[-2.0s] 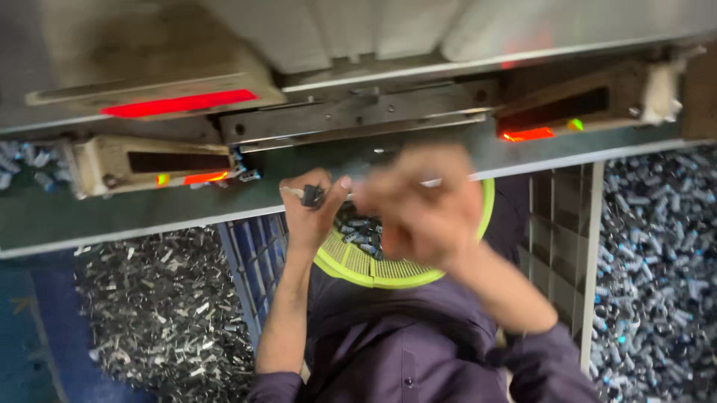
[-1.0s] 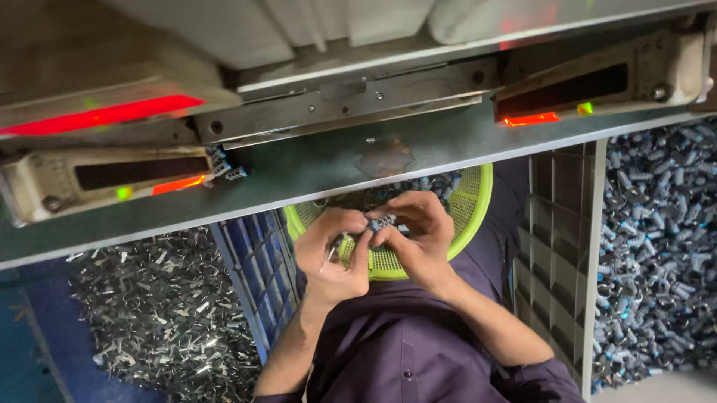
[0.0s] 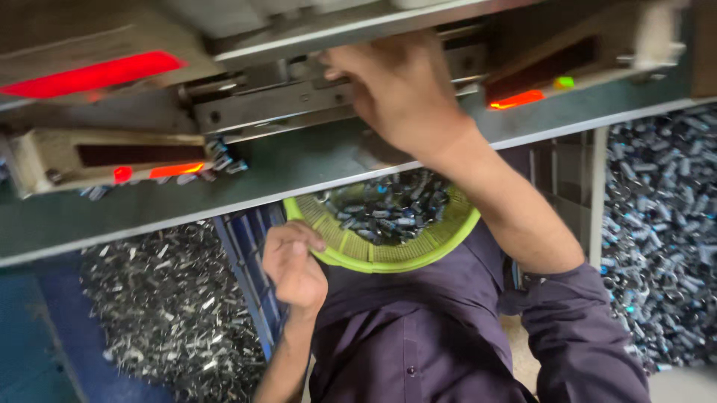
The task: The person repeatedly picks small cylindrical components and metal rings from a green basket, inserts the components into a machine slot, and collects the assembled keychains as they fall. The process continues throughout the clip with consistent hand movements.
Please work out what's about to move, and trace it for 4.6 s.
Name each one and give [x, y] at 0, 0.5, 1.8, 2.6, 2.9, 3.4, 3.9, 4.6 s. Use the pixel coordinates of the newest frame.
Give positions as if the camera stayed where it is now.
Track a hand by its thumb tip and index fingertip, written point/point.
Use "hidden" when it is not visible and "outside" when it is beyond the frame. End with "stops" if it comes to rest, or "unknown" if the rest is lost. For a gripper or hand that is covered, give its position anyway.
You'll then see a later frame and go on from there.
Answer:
grey cylindrical component with blue cap: hidden hidden [411, 221] [342, 42] [338, 48] [337, 46] [337, 46] hidden
grey cylindrical component with blue cap: hidden hidden hidden hidden hidden [369, 225] [386, 207] [333, 56]
metal ring with keys: hidden hidden hidden [308, 151] [310, 151] [335, 225] [352, 222] hidden
left hand: [302, 243]/[307, 236] [329, 223]/[327, 219] [386, 251]/[390, 242] [332, 138]/[310, 164] [332, 143]/[309, 165] [350, 209]/[356, 219] [370, 219]/[363, 210] [382, 233]/[377, 227]
right hand: [354, 73]/[326, 52] [400, 243]/[398, 225] [418, 222]/[427, 213] [374, 59]/[357, 45] [381, 81]/[348, 61] [372, 223]/[366, 209] [390, 210]/[397, 196] [371, 60]/[362, 47]

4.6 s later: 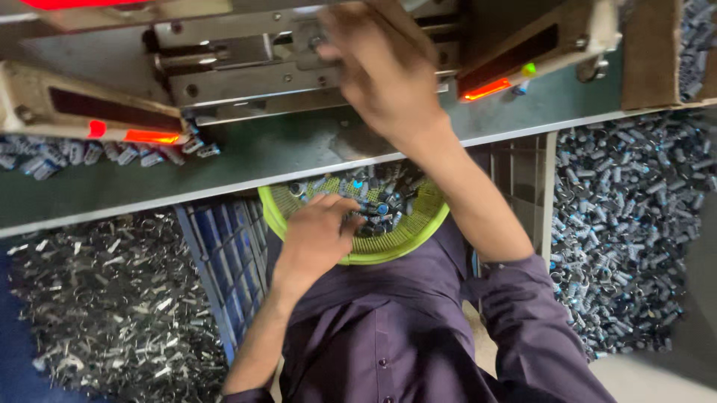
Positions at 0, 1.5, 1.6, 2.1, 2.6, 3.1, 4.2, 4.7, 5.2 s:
grey cylindrical component with blue cap: hidden [373, 211] [373, 218] [387, 216] [356, 207] [414, 171] hidden [341, 36] hidden
metal ring with keys: hidden hidden hidden [346, 220] [308, 226] [256, 217] hidden hidden hidden
left hand: [354, 227]/[349, 222] [355, 234]/[349, 209] [366, 227]/[358, 209] [376, 220]/[370, 216] [332, 226]/[316, 220] [303, 199]/[283, 211] [324, 171]/[302, 189] [351, 201]/[344, 192] [333, 237]/[335, 229]
right hand: [353, 51]/[348, 36] [384, 224]/[381, 214] [390, 220]/[385, 213] [394, 214]/[406, 208] [364, 191]/[386, 180] [399, 180]/[417, 155] [376, 147]/[367, 149] [373, 186]/[375, 183] [373, 185]/[383, 175]

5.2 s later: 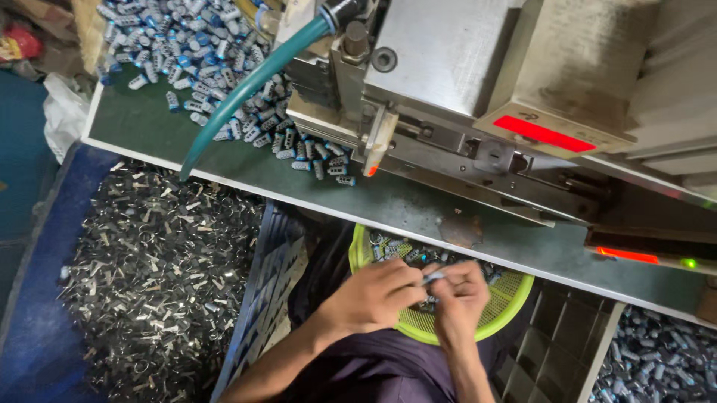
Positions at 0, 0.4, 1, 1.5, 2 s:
grey cylindrical component with blue cap: [435, 275] [449, 231] [472, 156] [472, 156] hidden
left hand: [402, 304]/[411, 298] [374, 279]/[390, 284] [408, 279]/[411, 273] [382, 291]/[390, 281] [405, 300]/[404, 290]
right hand: [442, 273]/[454, 269] [519, 179]/[519, 175] [485, 250]/[491, 251] [423, 291]/[417, 272] [420, 302]/[418, 286]

